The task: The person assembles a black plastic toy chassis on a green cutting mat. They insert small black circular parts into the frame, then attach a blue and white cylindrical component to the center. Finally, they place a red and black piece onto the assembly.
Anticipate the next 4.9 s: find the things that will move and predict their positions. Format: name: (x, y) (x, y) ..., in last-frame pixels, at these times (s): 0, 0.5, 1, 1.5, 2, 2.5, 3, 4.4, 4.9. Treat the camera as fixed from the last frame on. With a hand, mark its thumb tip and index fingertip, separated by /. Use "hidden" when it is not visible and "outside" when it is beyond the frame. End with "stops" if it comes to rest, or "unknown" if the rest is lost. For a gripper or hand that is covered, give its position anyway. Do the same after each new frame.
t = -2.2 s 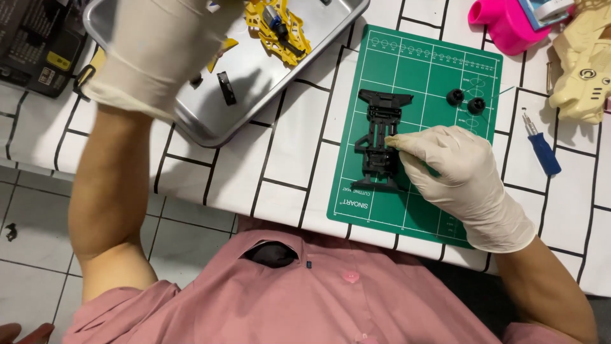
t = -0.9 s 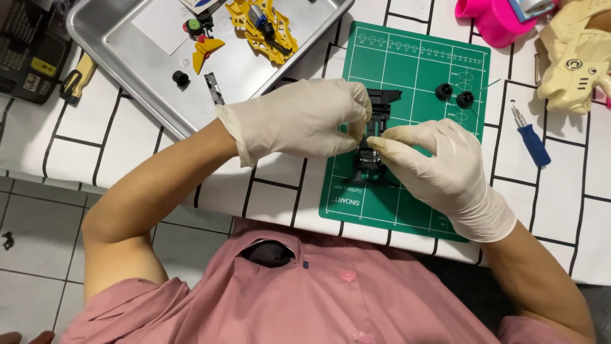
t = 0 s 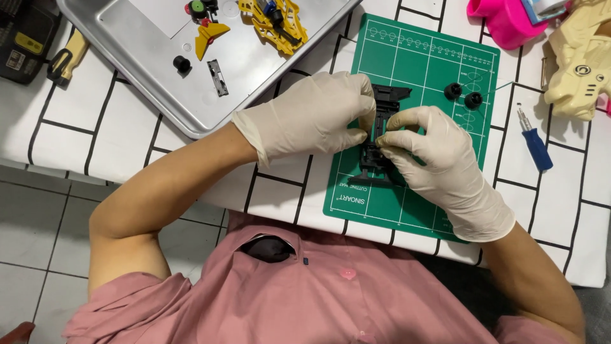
left hand: (363, 137)/(364, 125) (354, 194)/(391, 88) (355, 194)/(394, 89) (353, 193)/(393, 88) (353, 195)/(393, 91) stops
right hand: (381, 139)/(384, 143) (377, 150)/(378, 147) (375, 151)/(373, 148) (376, 148)/(378, 144) (376, 147)/(377, 145) (377, 146)/(378, 144) (378, 147)/(379, 132) (380, 149)/(375, 135) (381, 144)/(373, 134)

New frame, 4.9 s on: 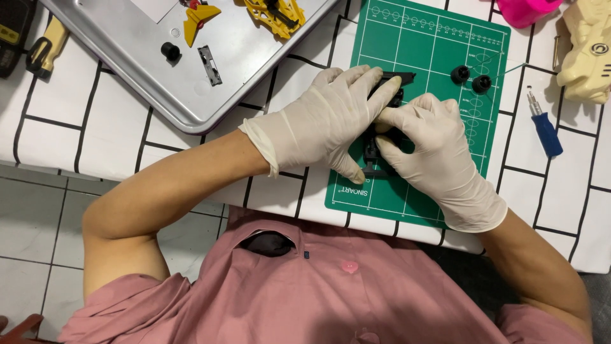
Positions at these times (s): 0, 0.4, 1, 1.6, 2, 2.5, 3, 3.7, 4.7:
right hand: (384, 134)/(375, 124) (394, 135)/(377, 123) (392, 128)/(378, 124) (399, 130)/(377, 123) (399, 130)/(376, 126) (398, 130)/(376, 126) (399, 130)/(376, 129) (394, 140)/(373, 133) (395, 145)/(376, 142)

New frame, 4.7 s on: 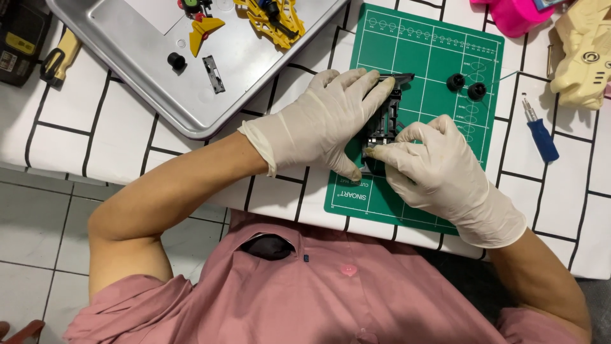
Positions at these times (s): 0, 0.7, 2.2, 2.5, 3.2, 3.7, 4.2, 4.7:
left hand: (354, 185)/(389, 80) (358, 176)/(394, 80) (359, 176)/(396, 80) (369, 127)/(399, 41) unknown
right hand: (392, 149)/(373, 147) (397, 150)/(378, 140) (400, 137)/(381, 127) (410, 132)/(393, 122) (421, 118)/(407, 112) (423, 113)/(407, 109) (507, 79)/(488, 82) (521, 69)/(509, 68)

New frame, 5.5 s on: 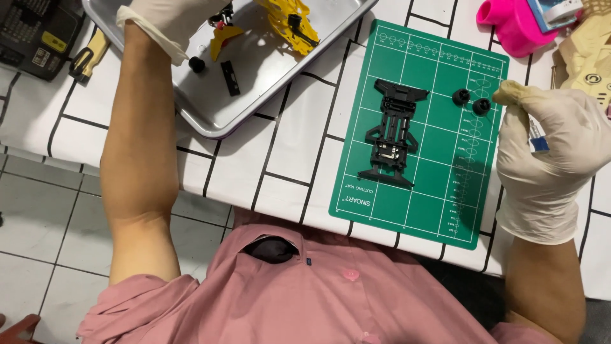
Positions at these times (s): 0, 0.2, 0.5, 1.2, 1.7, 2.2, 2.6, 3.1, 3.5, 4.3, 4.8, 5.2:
small blue and silver motor: hidden hidden hidden hidden hidden hidden hidden hidden hidden (411, 111) (409, 125) (406, 133)
tiny white pinion gear: hidden hidden hidden hidden hidden hidden (410, 133) (416, 148) (420, 145) (429, 139) (432, 134) (423, 144)
left hand: (149, 18)/(161, 13) (147, 14)/(159, 9) (150, 16)/(161, 12) (166, 23)/(176, 21) unknown
right hand: (524, 88)/(507, 87) (519, 89)/(506, 88) (517, 90)/(505, 89) (512, 93)/(497, 97) (514, 96)/(497, 96) (504, 102)/(486, 106) (430, 139)/(441, 131) (415, 143)/(423, 140) (433, 125)/(441, 126) (423, 146)/(435, 130) (428, 145)/(446, 116) (419, 149)/(429, 132)

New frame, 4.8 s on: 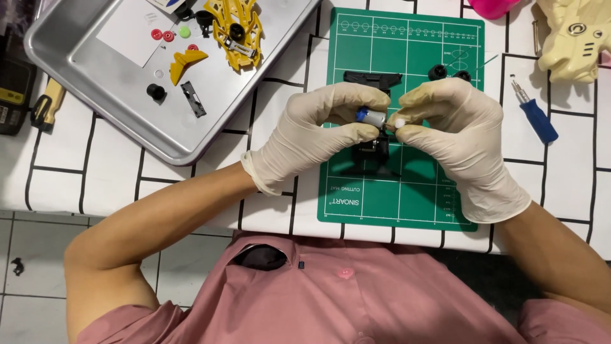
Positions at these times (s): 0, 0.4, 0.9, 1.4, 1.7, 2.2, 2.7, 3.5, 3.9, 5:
small blue and silver motor: (371, 118) (370, 127) (371, 129) (370, 133) (371, 133) (372, 137) (371, 141) (387, 96) (388, 85) (382, 100)
tiny white pinion gear: (399, 122) (393, 133) (394, 139) (391, 144) (391, 142) (389, 146) (385, 152) (403, 106) (403, 97) (396, 111)
left hand: (376, 135)/(381, 101) (376, 144)/(377, 116) (377, 150)/(377, 119) (376, 148)/(380, 124) (377, 146)/(382, 123) (382, 147)/(386, 125) (380, 150)/(385, 131) (393, 103)/(401, 81) (401, 97)/(406, 70) (388, 99)/(397, 88)
right hand: (397, 134)/(410, 101) (390, 138)/(397, 120) (393, 145)/(399, 128) (388, 151)/(392, 133) (389, 150)/(394, 133) (382, 157)/(390, 138) (379, 157)/(392, 146) (394, 106)/(407, 100) (392, 100)/(406, 91) (390, 112)/(399, 103)

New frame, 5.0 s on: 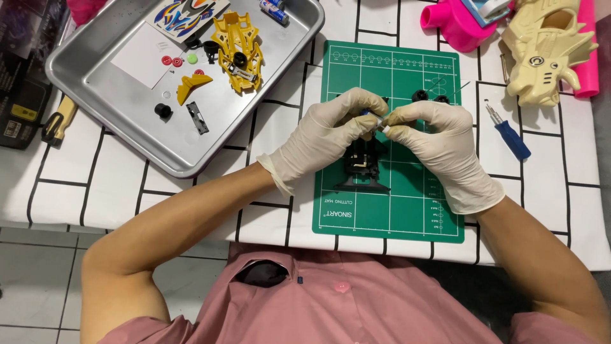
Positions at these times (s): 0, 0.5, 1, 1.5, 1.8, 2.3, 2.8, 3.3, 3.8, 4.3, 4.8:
small blue and silver motor: (372, 118) (370, 120) (370, 121) (370, 114) (370, 112) (369, 106) (365, 100) (363, 105) (364, 109) (362, 111) (359, 112)
tiny white pinion gear: (386, 129) (382, 133) (382, 132) (383, 124) (384, 121) (384, 113) (380, 110) (378, 116) (378, 120) hidden hidden
left hand: (378, 117)/(385, 108) (377, 120)/(384, 114) (379, 118)/(386, 114) (378, 113)/(383, 107) (380, 114)/(384, 93) (382, 109)/(384, 89) (376, 104)/(378, 88) (372, 110)/(376, 96) (377, 113)/(382, 99) (372, 115)/(377, 102) (369, 114)/(373, 104)
right hand: (380, 129)/(388, 121) (377, 132)/(382, 128) (373, 129)/(378, 132) (380, 123)/(383, 118) (379, 123)/(383, 116) (380, 114)/(384, 104) (375, 112)/(379, 103) (373, 114)/(375, 110) (372, 121)/(375, 116) stops

